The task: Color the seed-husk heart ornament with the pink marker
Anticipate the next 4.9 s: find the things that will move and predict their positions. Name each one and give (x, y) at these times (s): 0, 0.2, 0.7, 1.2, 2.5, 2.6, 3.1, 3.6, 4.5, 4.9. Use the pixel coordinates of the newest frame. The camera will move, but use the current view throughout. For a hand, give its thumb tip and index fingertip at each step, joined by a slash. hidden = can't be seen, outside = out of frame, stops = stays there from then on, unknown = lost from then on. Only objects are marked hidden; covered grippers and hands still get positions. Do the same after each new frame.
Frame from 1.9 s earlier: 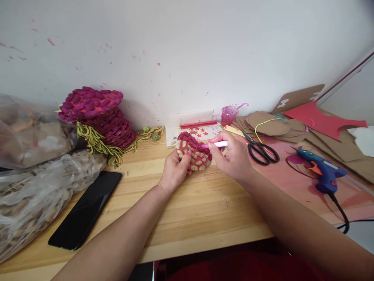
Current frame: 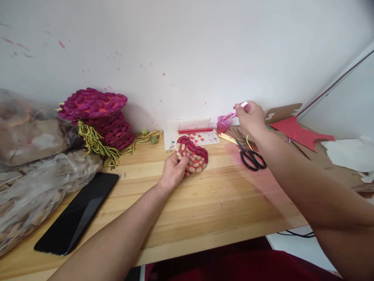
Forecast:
pink and white marker: (235, 112) (227, 129) (206, 150) (209, 151) (206, 154) (207, 154) (210, 150) (212, 152) (210, 152) (214, 147)
left hand: (193, 152)/(188, 160) (193, 153)/(188, 160) (194, 153)/(188, 160) (193, 153)/(188, 160) (193, 153)/(188, 160) (193, 153)/(188, 160) (194, 154)/(189, 161) (195, 157)/(192, 160) (196, 157)/(192, 162) (197, 160)/(193, 163)
right hand: (235, 105)/(234, 110) (227, 121)/(227, 125) (204, 151)/(206, 150) (207, 151)/(208, 151) (206, 155)/(206, 155) (207, 154)/(207, 154) (209, 151)/(210, 150) (209, 153)/(209, 152) (208, 152)/(209, 151) (211, 149)/(211, 148)

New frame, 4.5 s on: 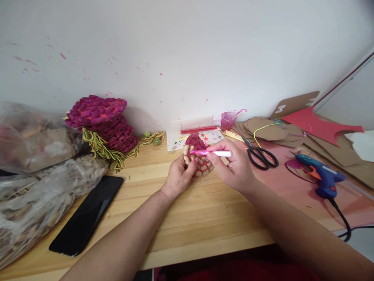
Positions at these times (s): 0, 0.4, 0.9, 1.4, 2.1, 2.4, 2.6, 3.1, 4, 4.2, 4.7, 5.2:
seed-husk heart ornament: (199, 156) (200, 156) (197, 155) (190, 152) (190, 150) stops
pink and white marker: (212, 153) (216, 147) (209, 150) (184, 129) (190, 128) (191, 127) (193, 126) (191, 128) (195, 127) (195, 125) (199, 124) (199, 124)
left hand: (199, 158)/(195, 163) (200, 161)/(196, 164) (198, 159)/(193, 164) (187, 154)/(182, 162) (188, 156)/(181, 163) (188, 156)/(181, 162) (188, 155)/(182, 162) (188, 155)/(182, 162) (190, 157)/(185, 163) (190, 157)/(185, 164) (191, 157)/(186, 163) (190, 157)/(187, 161)
right hand: (210, 153)/(211, 152) (213, 149)/(213, 148) (206, 150)/(207, 150) (179, 128)/(183, 131) (184, 128)/(188, 131) (188, 125)/(191, 128) (188, 125)/(192, 127) (188, 127)/(192, 129) (190, 125)/(194, 128) (191, 126)/(194, 127) (192, 123)/(197, 125) (194, 121)/(198, 124)

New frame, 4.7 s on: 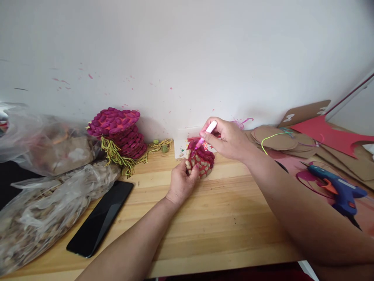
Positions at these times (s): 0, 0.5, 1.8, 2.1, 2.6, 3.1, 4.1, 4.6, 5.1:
left hand: (197, 165)/(193, 171) (197, 165)/(194, 169) (196, 158)/(194, 162) (196, 158)/(195, 159) stops

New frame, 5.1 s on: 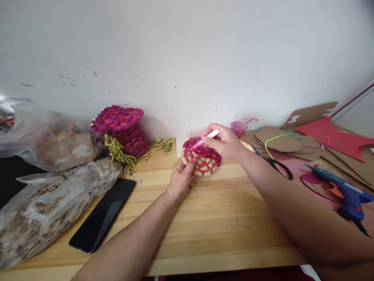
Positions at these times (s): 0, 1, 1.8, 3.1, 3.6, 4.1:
left hand: (199, 157)/(198, 158) (200, 157)/(197, 158) (200, 157)/(196, 159) (198, 156)/(191, 164) stops

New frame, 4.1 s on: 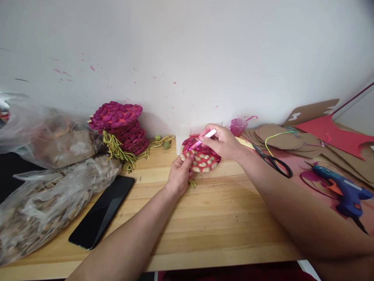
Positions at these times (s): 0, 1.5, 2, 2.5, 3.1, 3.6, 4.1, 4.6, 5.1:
pink and white marker: (203, 140) (195, 146) (195, 147) (197, 145) (198, 144) (197, 145) (202, 140) (200, 138) (199, 141)
right hand: (200, 138)/(202, 139) (192, 147)/(193, 147) (193, 147)/(194, 147) (194, 147)/(196, 147) (196, 146)/(197, 145) (195, 147)/(195, 147) (200, 142)/(201, 142) (195, 141)/(196, 140) (196, 142)/(197, 143)

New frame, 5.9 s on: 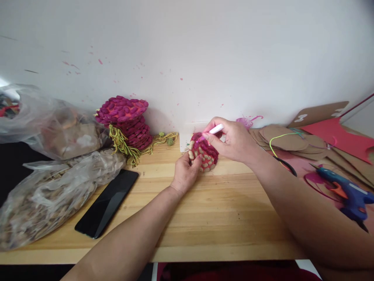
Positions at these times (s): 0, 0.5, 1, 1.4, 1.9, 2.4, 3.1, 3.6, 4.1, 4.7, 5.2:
pink and white marker: (210, 133) (208, 135) (207, 138) (225, 118) (241, 116) (255, 117) (248, 119) (249, 116) (251, 116) (225, 144) (221, 146)
right hand: (204, 137)/(206, 137) (204, 139)/(203, 138) (205, 140)/(203, 139) (220, 118)/(221, 119) (238, 115)/(238, 116) (254, 114)/(254, 115) (244, 118)/(245, 119) (245, 112)/(247, 115) (254, 105)/(253, 108) (226, 144)/(225, 144) (220, 147)/(221, 147)

